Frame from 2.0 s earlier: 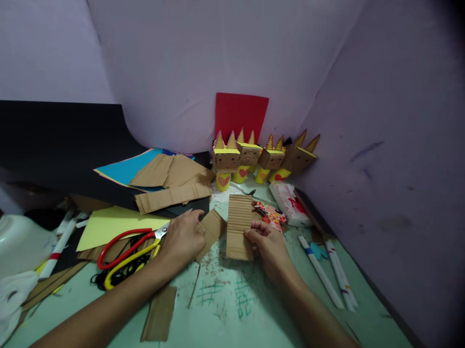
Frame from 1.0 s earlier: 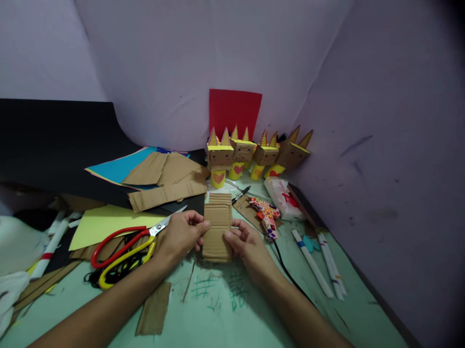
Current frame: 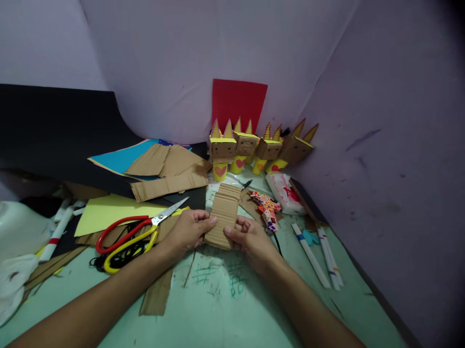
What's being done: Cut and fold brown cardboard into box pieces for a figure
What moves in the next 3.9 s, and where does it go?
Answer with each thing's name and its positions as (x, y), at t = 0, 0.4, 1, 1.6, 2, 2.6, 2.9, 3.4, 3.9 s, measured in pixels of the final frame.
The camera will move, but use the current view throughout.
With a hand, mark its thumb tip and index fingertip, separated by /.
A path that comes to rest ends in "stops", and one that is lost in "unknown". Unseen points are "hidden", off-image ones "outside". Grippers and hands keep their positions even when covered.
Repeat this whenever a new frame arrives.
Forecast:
ribbed cardboard rectangle: (228, 192) (227, 193) (223, 214) (223, 221) (221, 226) (220, 252) stops
small smooth cardboard rectangle: (222, 222) (222, 226) (218, 249) (220, 251) (219, 252) (218, 259) (220, 257) (222, 266) (222, 251)
left hand: (222, 219)/(216, 228) (223, 224)/(211, 234) (212, 247)/(203, 249) (214, 249)/(204, 252) (205, 248)/(207, 224) (203, 251)/(209, 251) (198, 259)/(198, 261) (196, 268)/(205, 277) (202, 249)/(206, 253)
right hand: (222, 229)/(219, 219) (223, 229)/(221, 221) (225, 243)/(227, 229) (227, 247)/(229, 227) (227, 253)/(230, 224) (233, 259)/(229, 250) (240, 264)/(228, 252) (239, 267)/(225, 261) (234, 253)/(227, 249)

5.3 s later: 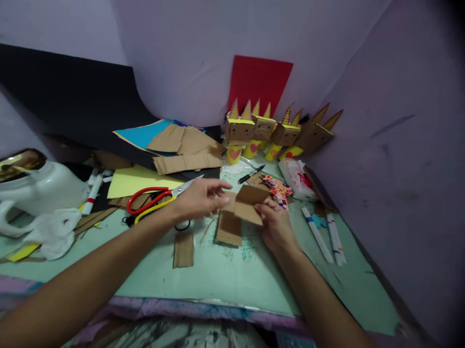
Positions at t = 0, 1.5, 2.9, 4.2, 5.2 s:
ribbed cardboard rectangle: (229, 226) (229, 226) (229, 226) (227, 222) (220, 200)
small smooth cardboard rectangle: (250, 204) (240, 206) (234, 210) (268, 193) (252, 200)
left hand: (227, 204)/(231, 195) (217, 189)/(218, 177) (228, 208)/(232, 206) (227, 216)/(219, 213) (222, 192)/(220, 188)
right hand: (252, 207)/(257, 205) (244, 206)/(245, 202) (228, 231)/(234, 198) (263, 198)/(272, 186) (253, 206)/(255, 193)

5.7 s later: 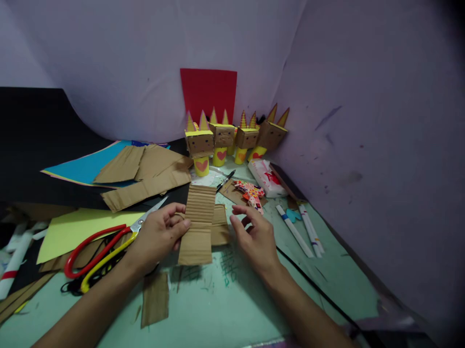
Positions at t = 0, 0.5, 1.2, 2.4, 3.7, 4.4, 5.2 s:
ribbed cardboard rectangle: (201, 228) (210, 234) (205, 237) hidden (182, 200) (176, 200) (176, 200)
small smooth cardboard rectangle: (221, 226) (221, 226) (221, 226) (215, 224) (223, 230) (224, 229) (239, 211)
wide creased cardboard strip: hidden hidden hidden hidden hidden (135, 240) (199, 249)
right hand: (231, 218)/(229, 209) (213, 237)/(215, 233) (221, 226)/(222, 221) (212, 265)/(219, 200) (221, 220)/(223, 211) (221, 221)/(233, 211) (223, 217)/(224, 205)

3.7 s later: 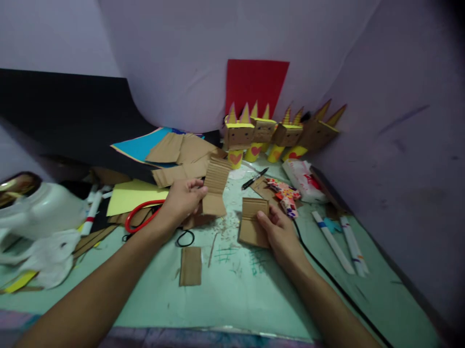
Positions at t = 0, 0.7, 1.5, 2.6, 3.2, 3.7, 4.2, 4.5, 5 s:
small smooth cardboard rectangle: (254, 222) (254, 222) (275, 207) (268, 209) (245, 201) (246, 203) (233, 207) (235, 205) (237, 208)
wide creased cardboard strip: hidden (173, 210) (242, 224) (248, 244) (242, 246) (244, 244) (229, 250) (232, 243) (235, 243)
left hand: (207, 190)/(207, 190) (209, 218)/(204, 208) (244, 237)/(239, 238) (246, 243)/(238, 240) (236, 220)/(224, 225) (239, 223)/(229, 228) (240, 226)/(238, 233) (233, 209)/(233, 228) (239, 221)/(233, 233)
right hand: (254, 212)/(255, 205) (254, 214)/(264, 207) (259, 209)/(258, 198) (253, 231)/(251, 211) (246, 230)/(245, 213) (245, 227)/(252, 214) (237, 227)/(248, 216) (240, 225)/(249, 217) (244, 224)/(255, 222)

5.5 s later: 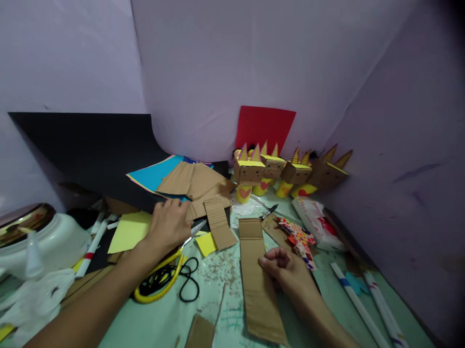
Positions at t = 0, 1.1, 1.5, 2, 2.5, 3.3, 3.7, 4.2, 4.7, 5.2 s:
ribbed cardboard rectangle: (219, 223) (235, 218) (266, 262) (271, 249) (276, 245) (253, 258) (232, 308) stops
small smooth cardboard rectangle: (251, 232) hidden hidden hidden hidden (260, 233) stops
wide creased cardboard strip: (259, 288) (270, 309) stops
long narrow cardboard strip: (195, 208) (200, 195) (251, 230) (252, 244) (253, 263) (249, 312) (254, 319) (264, 334) (268, 239) (273, 235)
left hand: (192, 219)/(191, 208) (195, 199)/(202, 211) (245, 269)/(238, 239) (249, 278)/(240, 243) (248, 271)/(243, 248) (253, 261)/(247, 279) (240, 245)/(237, 237) (237, 250)/(237, 255) (251, 265)/(238, 277) (249, 267)/(234, 273)
right hand: (258, 258)/(267, 261) (237, 211)/(237, 218) (269, 249)/(262, 243) (262, 251)/(256, 243) (262, 252)/(257, 244) (270, 245)/(263, 247) (261, 253)/(254, 261) (247, 275)/(250, 254) (260, 253)/(254, 249) (262, 251)/(255, 253)

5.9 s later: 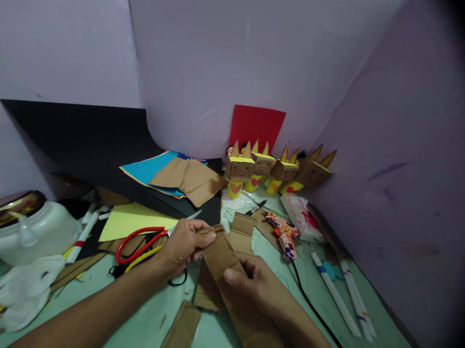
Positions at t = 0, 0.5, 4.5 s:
long narrow cardboard strip: (234, 285) (259, 280) (260, 271)
red and yellow scissors: (149, 246) (160, 247) (148, 243)
left hand: (221, 235)/(213, 241) (157, 251)/(170, 236) (206, 244)/(200, 238)
right hand: (225, 275)/(221, 279) (246, 252)/(241, 242) (267, 237)/(267, 230)

